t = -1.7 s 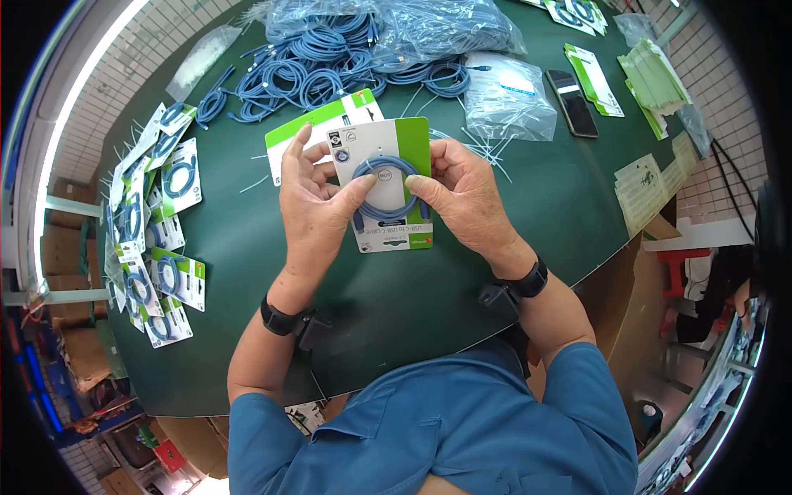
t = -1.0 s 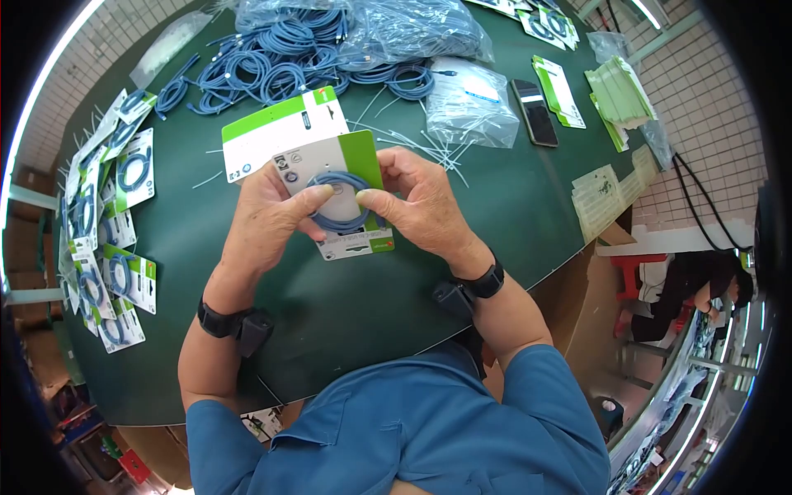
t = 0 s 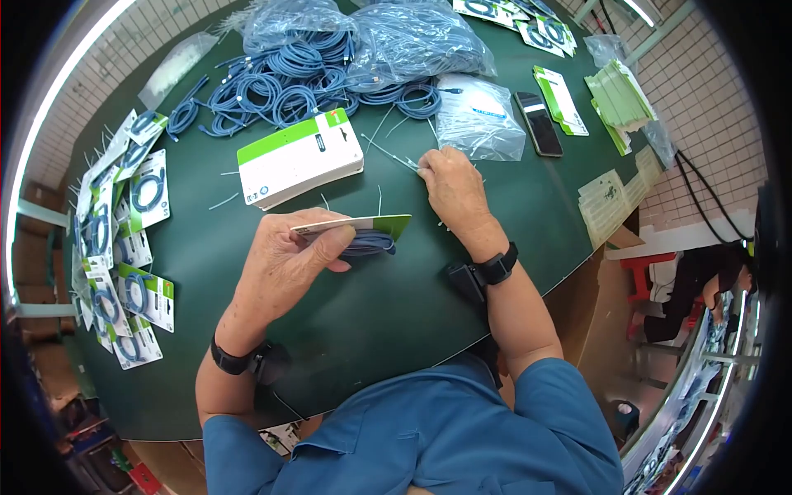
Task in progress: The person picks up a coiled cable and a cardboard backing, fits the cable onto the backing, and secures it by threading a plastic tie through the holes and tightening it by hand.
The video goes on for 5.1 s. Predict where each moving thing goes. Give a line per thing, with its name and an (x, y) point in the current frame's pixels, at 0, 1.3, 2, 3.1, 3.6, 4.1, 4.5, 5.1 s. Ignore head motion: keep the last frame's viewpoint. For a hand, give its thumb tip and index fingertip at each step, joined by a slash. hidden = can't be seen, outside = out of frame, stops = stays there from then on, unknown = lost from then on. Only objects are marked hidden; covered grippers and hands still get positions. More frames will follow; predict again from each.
green and white cardboard backing: (354, 228) (380, 237) (332, 192) (322, 190) (324, 195) (327, 198) (333, 213) (392, 258)
coiled blue cable: (364, 244) hidden hidden hidden hidden hidden hidden (385, 282)
white plastic zip tie: hidden (457, 184) (454, 196) (421, 250) (422, 249) (429, 253) (424, 242) (409, 204)
left hand: (349, 227)/(360, 231) (377, 261)/(378, 229) (337, 211)/(332, 192) (341, 225)/(328, 222) (341, 229)/(330, 227) (344, 241)/(336, 236) (353, 251)/(346, 238) (379, 261)/(379, 255)
right hand: (423, 171)/(423, 163) (449, 144)/(449, 141) (431, 170)/(420, 154) (377, 233)/(387, 224) (375, 231)/(385, 224) (377, 241)/(387, 234) (380, 238)/(383, 233) (397, 229)/(393, 214)

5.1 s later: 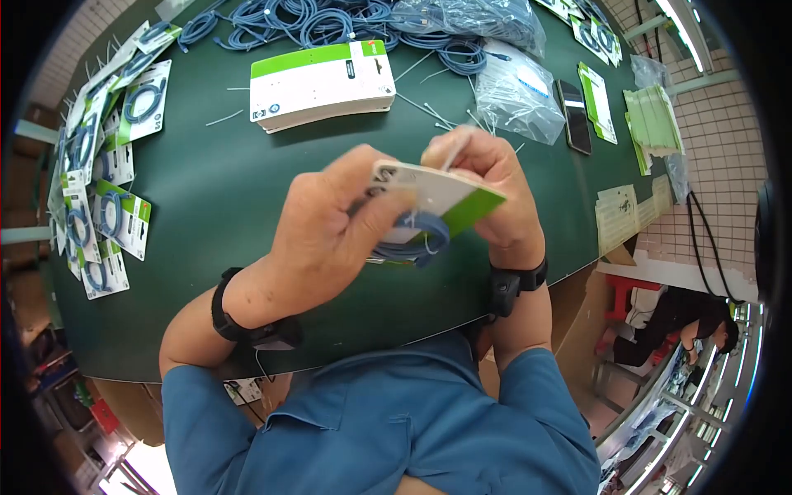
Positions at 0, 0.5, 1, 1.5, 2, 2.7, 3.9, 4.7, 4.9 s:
green and white cardboard backing: (423, 208) (374, 171) (381, 186) (382, 177) (372, 160) (370, 157) (391, 180) stops
coiled blue cable: (410, 235) (374, 175) (382, 190) (387, 180) (375, 158) (377, 157) (390, 184) stops
white plastic zip tie: (454, 151) (385, 158) (383, 161) (397, 83) (388, 159) (378, 164) (392, 159) (394, 165) (399, 159)
left hand: (408, 208)/(408, 201) (346, 119)/(365, 101) (359, 137)/(375, 123) (387, 161)/(390, 127) (363, 135)/(368, 105) (354, 128)/(357, 100) (383, 156)/(390, 129) (389, 165)/(393, 140) (387, 163)/(391, 135)
right hand: (434, 176)/(431, 158) (401, 172)/(413, 153) (394, 174)/(390, 167) (402, 153)/(417, 152) (389, 179)/(404, 181) (373, 223)/(395, 222) (395, 176)/(410, 167) (413, 175)/(404, 156) (409, 176)/(401, 167)

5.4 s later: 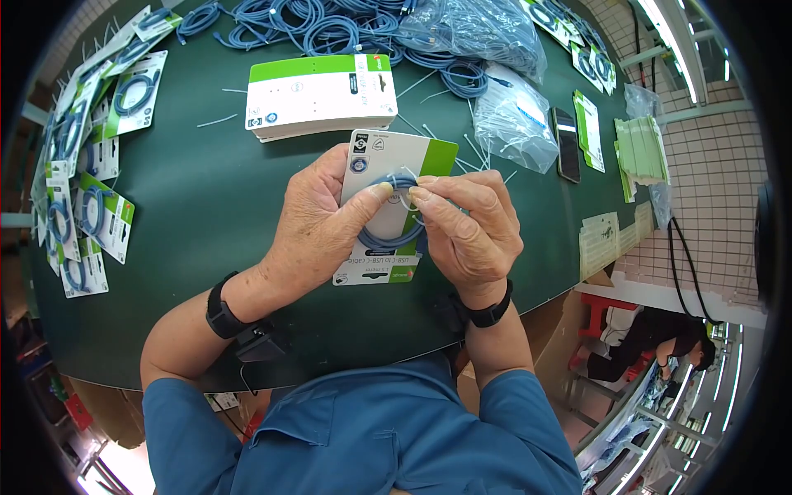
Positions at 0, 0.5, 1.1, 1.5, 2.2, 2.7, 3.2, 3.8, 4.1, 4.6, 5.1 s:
green and white cardboard backing: (389, 208) (389, 210) (390, 215) (387, 216) (381, 223) (413, 227) (423, 243) (410, 242) (389, 242) (369, 198) (412, 182)
coiled blue cable: (390, 212) (390, 214) (388, 221) (388, 222) (387, 225) (411, 238) (420, 253) (409, 251) (391, 249) (370, 197) (412, 178)
white plastic zip tie: (407, 191) (405, 193) (404, 193) (405, 194) (406, 201) (413, 220) (432, 236) (411, 206) (411, 183) (375, 160) (414, 139)
left hand: (386, 189)/(392, 157) (388, 189)/(393, 160) (396, 200)/(396, 170) (394, 198)/(391, 171) (391, 204)/(390, 175) (410, 225)/(406, 179) (415, 245)/(415, 200) (413, 246)/(410, 193) (403, 230)/(388, 188) (369, 157)/(358, 125) (392, 222)/(420, 199)
right hand: (416, 197)/(415, 191) (415, 194)/(416, 189) (412, 192)/(414, 185) (412, 188)/(415, 183) (426, 190)/(417, 185) (434, 170)/(423, 166) (437, 197)/(428, 201) (420, 177)/(421, 176) (415, 169)/(417, 169) (386, 186)/(385, 167) (440, 157)/(424, 151)

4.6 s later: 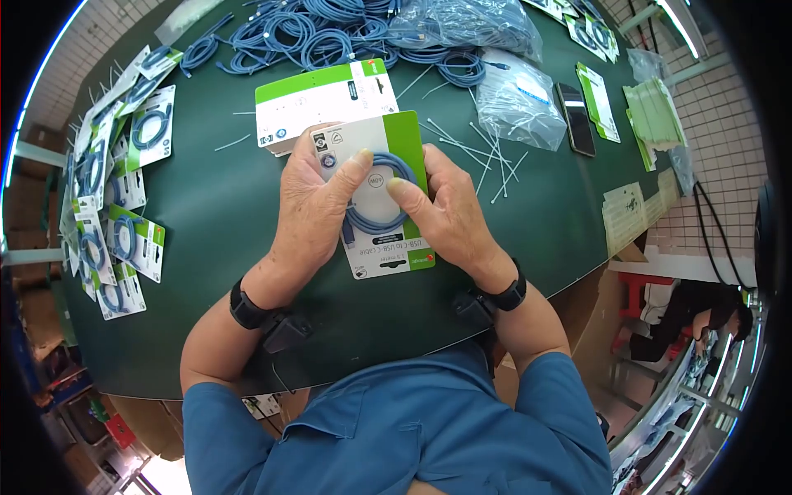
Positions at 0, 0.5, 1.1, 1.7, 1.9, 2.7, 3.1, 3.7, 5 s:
green and white cardboard backing: (376, 194) (407, 175) (401, 183) (402, 193) (395, 206) (413, 173) (402, 181) (399, 180) (103, 77)
coiled blue cable: (377, 193) (408, 171) (399, 170) (399, 183) (390, 201) (415, 162) (404, 174) (400, 173) (91, 86)
white plastic zip tie: (377, 158) (410, 134) (400, 140) hidden hidden (413, 125) (400, 138) (397, 137) hidden
left hand: (370, 156)/(357, 128) (401, 214)/(421, 189) (412, 216)/(423, 200) (393, 176)/(399, 148) (378, 181)/(391, 151) (372, 167)/(348, 124) (390, 183)/(396, 172) (382, 190)/(385, 173) (91, 118)/(96, 109)
right hand: (390, 181)/(390, 164) (437, 146)/(425, 144) (431, 149)/(414, 148) (416, 158)/(411, 155) (398, 176)/(397, 167) (447, 138)/(425, 135) (440, 154)/(419, 148) (428, 154)/(413, 140) (416, 167)/(409, 154)

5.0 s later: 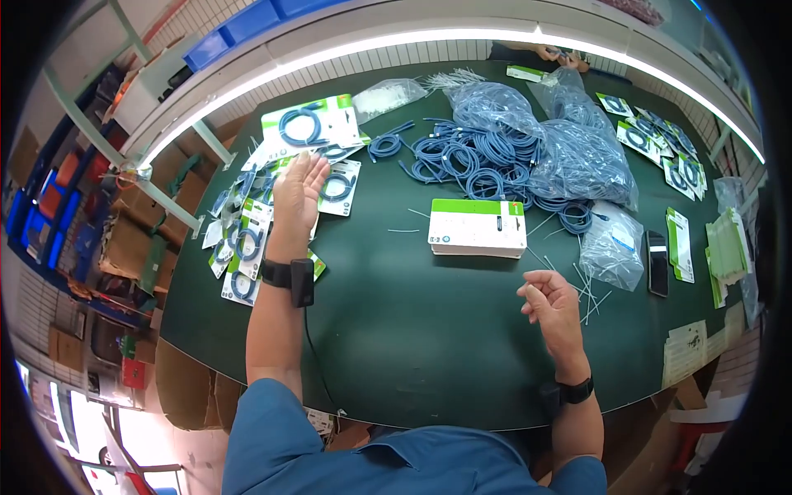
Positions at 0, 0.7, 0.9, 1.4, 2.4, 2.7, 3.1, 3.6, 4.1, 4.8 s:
green and white cardboard backing: (311, 126) (309, 143) stops
coiled blue cable: (299, 126) (307, 146) stops
coiled blue cable: (385, 145) (390, 144) (388, 142) (420, 108) (441, 161) (426, 126) (483, 183) (506, 324) (519, 321) (510, 312)
left hand: (312, 157)/(311, 151) (390, 158)/(387, 134) (387, 155)/(390, 133) (423, 121)/(418, 113) (458, 162)/(445, 157) (436, 122)/(425, 125) (462, 155)/(477, 173) (519, 285)/(512, 301) (521, 289)/(518, 298) (517, 303)/(519, 291)
right hand: (529, 286)/(526, 276) (526, 289)/(521, 282) (526, 289)/(524, 283) (519, 295)/(515, 287) (514, 300)/(512, 297) (513, 302)/(513, 299) (533, 287)/(528, 288) (529, 292)/(522, 285) (535, 298)/(528, 287) (532, 296)/(530, 282)

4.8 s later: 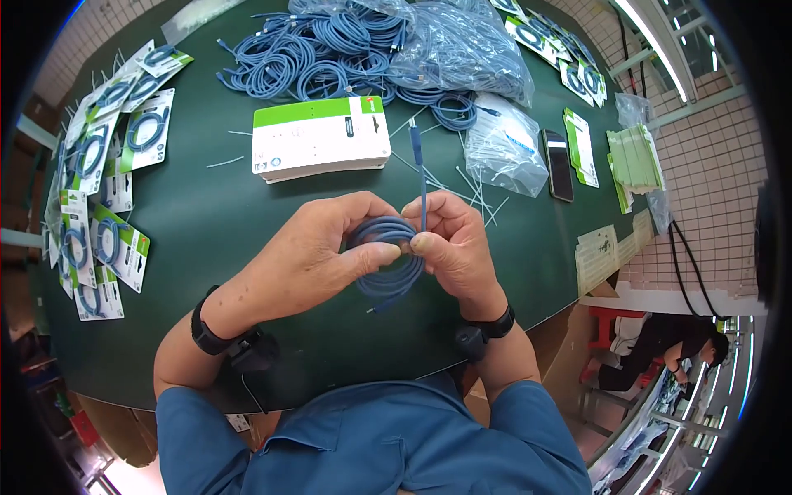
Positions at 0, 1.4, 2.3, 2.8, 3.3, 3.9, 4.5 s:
coiled blue cable: (385, 257) (455, 174) (348, 252) (347, 273) (376, 230) (397, 217) (388, 212)
left hand: (394, 251)/(393, 228) (388, 208)/(401, 180) (354, 251)/(355, 207) (352, 269)/(363, 237) (354, 215)/(325, 141) (407, 263)/(436, 214) (397, 264)/(416, 259)
right hand: (415, 234)/(406, 209) (485, 190)/(458, 174) (376, 235)/(366, 259) (355, 273)/(368, 284) (393, 227)/(387, 251) (424, 211)/(412, 203) (429, 253)/(448, 208)

